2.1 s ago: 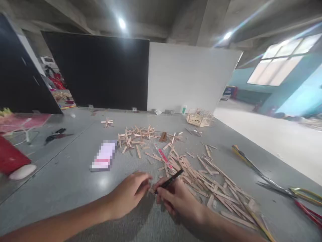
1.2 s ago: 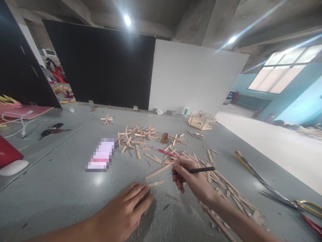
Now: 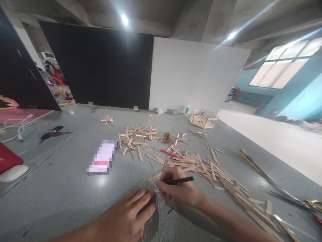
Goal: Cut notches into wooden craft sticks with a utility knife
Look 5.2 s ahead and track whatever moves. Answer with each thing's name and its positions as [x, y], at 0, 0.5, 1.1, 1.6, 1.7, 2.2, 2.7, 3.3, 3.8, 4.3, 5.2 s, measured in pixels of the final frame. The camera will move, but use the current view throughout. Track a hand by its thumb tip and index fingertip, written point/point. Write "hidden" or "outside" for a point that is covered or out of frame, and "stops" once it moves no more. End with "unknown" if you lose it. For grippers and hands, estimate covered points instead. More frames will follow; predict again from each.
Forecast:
black pen: [179, 181] [178, 181] [178, 184] [178, 185] [177, 185] [181, 178] [183, 167] [185, 195] [184, 174] [174, 183] [174, 181]
wooden craft stick: [155, 177] [155, 177] [155, 177] [155, 177] [155, 177] [155, 177] [155, 177] [156, 185] [157, 193] [150, 190] [147, 190]
wooden craft stick: [157, 191] [156, 189] [153, 191] [153, 190] [152, 190] [157, 189] [159, 187] [150, 191] hidden hidden [125, 196]
left hand: [146, 218]/[158, 205] [148, 218]/[155, 203] [144, 217]/[153, 206] [144, 217]/[153, 207] [144, 216]/[153, 207] [146, 216]/[154, 205] [147, 218]/[156, 203] [142, 207]/[148, 192] [149, 220]/[156, 206] [149, 217]/[154, 203] [148, 227]/[153, 214]
right hand: [155, 182]/[163, 187] [152, 182]/[164, 190] [155, 184]/[165, 192] [156, 186]/[165, 192] [155, 186]/[165, 192] [158, 182]/[166, 182] [160, 164]/[166, 175] [167, 186]/[172, 191] [161, 178]/[172, 185] [150, 188]/[163, 194] [150, 186]/[163, 194]

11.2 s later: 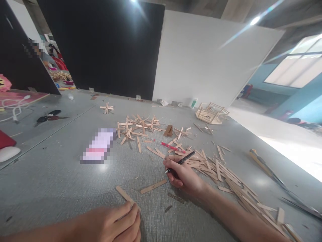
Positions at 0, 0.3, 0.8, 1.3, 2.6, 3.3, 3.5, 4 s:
black pen: [181, 161] [181, 162] [181, 163] [182, 169] [176, 178] stops
wooden craft stick: [153, 186] [156, 186] [149, 187] [149, 184] [148, 186] [148, 189] [148, 190] [147, 186]
wooden craft stick: [125, 195] [129, 188] [135, 178] hidden hidden hidden hidden hidden
left hand: [136, 232]/[142, 228] [145, 216]/[152, 200] [132, 191]/[145, 198] [141, 210]/[150, 203] [138, 212]/[147, 207] [139, 218]/[146, 213] [140, 218]/[145, 214] [137, 216]/[144, 214]
right hand: [162, 161]/[169, 167] [162, 161]/[169, 168] [162, 162]/[170, 171] [155, 171]/[164, 176] [150, 176]/[161, 187] [151, 179]/[162, 187] [152, 181]/[163, 188] [151, 178]/[162, 187]

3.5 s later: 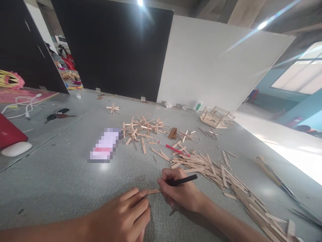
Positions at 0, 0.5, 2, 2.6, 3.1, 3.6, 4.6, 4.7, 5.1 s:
black pen: [181, 180] [181, 180] [181, 179] [181, 180] [181, 179] [182, 178] [185, 174] [184, 178] [183, 179]
left hand: [145, 220]/[150, 216] [143, 217]/[149, 216] [145, 216]/[152, 213] [143, 215]/[151, 215] stops

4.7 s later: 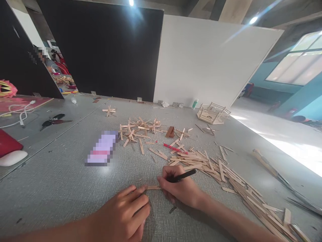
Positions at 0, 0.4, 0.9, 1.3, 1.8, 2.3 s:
black pen: [182, 175] [180, 176] [178, 177] [178, 176] [178, 173] [183, 162]
right hand: [157, 180]/[167, 186] [154, 180]/[165, 188] [154, 181]/[165, 188] [157, 182]/[167, 188] [160, 182]/[170, 185] [166, 163]/[172, 169]

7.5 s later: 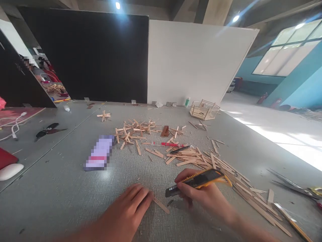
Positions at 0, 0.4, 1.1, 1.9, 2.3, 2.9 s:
yellow and black utility knife: [197, 182] [201, 205] [196, 205] [194, 206] [194, 206] [195, 211]
left hand: [135, 210]/[153, 195] [141, 230]/[159, 208] [141, 228]/[161, 202] [142, 227]/[161, 202] [144, 226]/[161, 202] [142, 226]/[158, 197]
right hand: [179, 182]/[177, 184] [169, 201]/[172, 202] [166, 197]/[166, 199] [165, 197]/[165, 200] [165, 198]/[165, 199] [166, 200]/[161, 201]

